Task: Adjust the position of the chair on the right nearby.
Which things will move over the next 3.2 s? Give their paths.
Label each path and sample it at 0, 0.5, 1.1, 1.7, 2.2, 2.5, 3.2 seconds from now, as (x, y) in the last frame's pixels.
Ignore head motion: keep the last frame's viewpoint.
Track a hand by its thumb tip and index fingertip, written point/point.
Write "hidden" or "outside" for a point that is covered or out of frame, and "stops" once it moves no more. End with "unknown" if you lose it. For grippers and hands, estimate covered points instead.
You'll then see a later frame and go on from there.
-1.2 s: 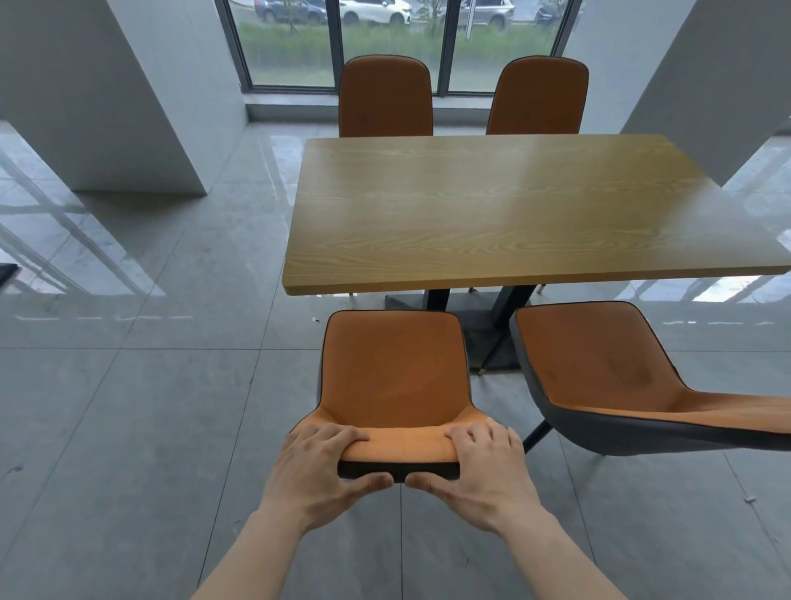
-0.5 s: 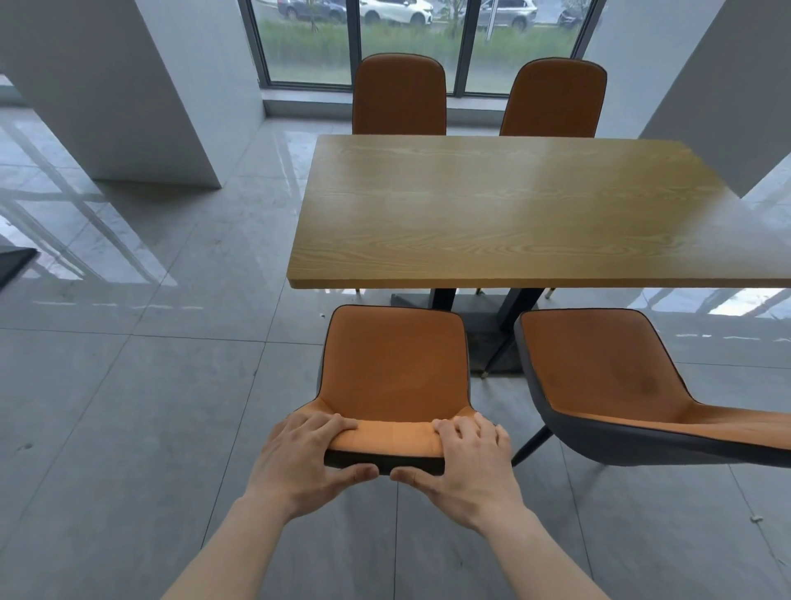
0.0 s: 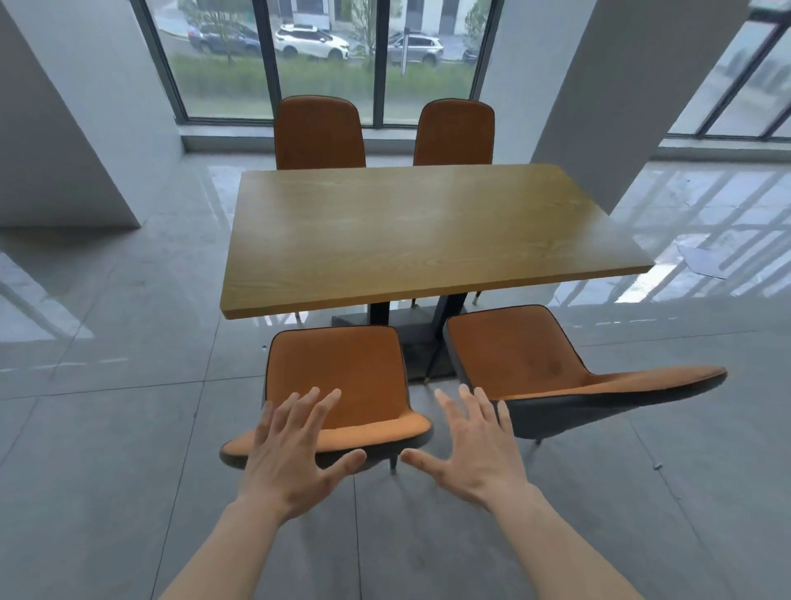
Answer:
left hand: (363, 453)/(337, 390) (623, 392)/(581, 341) (677, 393)/(627, 369) (668, 403)/(630, 388) (669, 403)/(631, 389) (673, 397)/(632, 385) (673, 398)/(625, 374)
right hand: (401, 449)/(438, 386) (662, 395)/(671, 351) (703, 389)/(673, 362) (703, 398)/(678, 384) (701, 398)/(681, 381) (701, 393)/(681, 375) (702, 393)/(680, 366)

